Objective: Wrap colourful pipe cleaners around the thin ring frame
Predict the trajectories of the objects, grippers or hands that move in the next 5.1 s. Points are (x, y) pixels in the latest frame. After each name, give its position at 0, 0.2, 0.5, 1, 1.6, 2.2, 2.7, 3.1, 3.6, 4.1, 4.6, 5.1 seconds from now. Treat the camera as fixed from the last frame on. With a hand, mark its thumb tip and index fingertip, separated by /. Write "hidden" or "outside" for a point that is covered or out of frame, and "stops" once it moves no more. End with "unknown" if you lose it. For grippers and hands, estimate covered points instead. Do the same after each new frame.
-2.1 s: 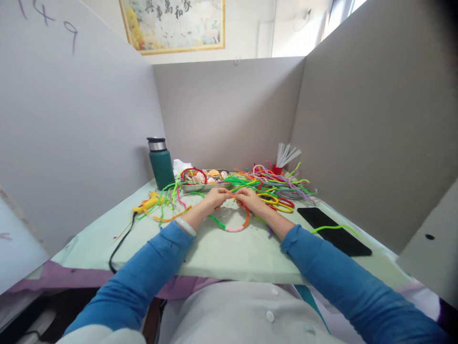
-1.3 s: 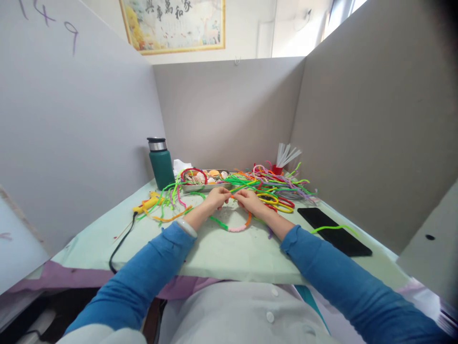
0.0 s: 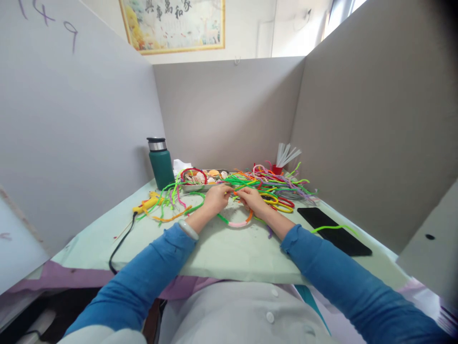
left hand: (230, 193)/(234, 192) (230, 194)/(234, 193) (230, 194)/(235, 190) (228, 197)/(233, 195) (232, 198)/(232, 202) (235, 200)/(232, 203) (233, 202)/(232, 203) (231, 200)/(231, 200) (235, 200)/(232, 202) (236, 199)/(230, 206) (236, 196)/(234, 203) (236, 194)/(235, 201)

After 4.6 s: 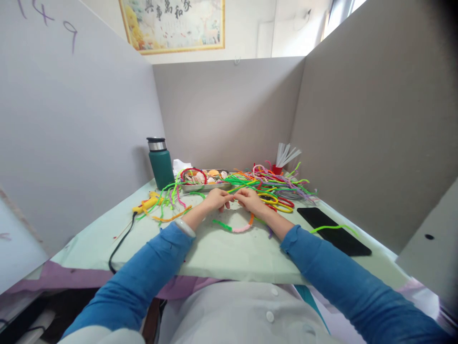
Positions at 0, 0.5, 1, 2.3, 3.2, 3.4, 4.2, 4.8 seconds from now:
bunch of yellow pipe cleaners: (273, 199) (273, 199) (273, 199) (273, 199) (273, 199) (274, 191) (274, 185) (274, 187)
left hand: (236, 196)/(233, 203) (236, 194)/(235, 201) (233, 197)/(230, 203) (233, 196)/(230, 201) (228, 195)/(227, 200) (231, 202)/(228, 207) (235, 207)/(230, 213) (234, 206)/(230, 212)
right hand: (235, 195)/(236, 199) (234, 194)/(236, 198) (235, 195)/(236, 199) (237, 190)/(236, 199) (246, 188)/(243, 191) (254, 185)/(252, 189) (260, 187)/(257, 187) (246, 200)/(246, 200)

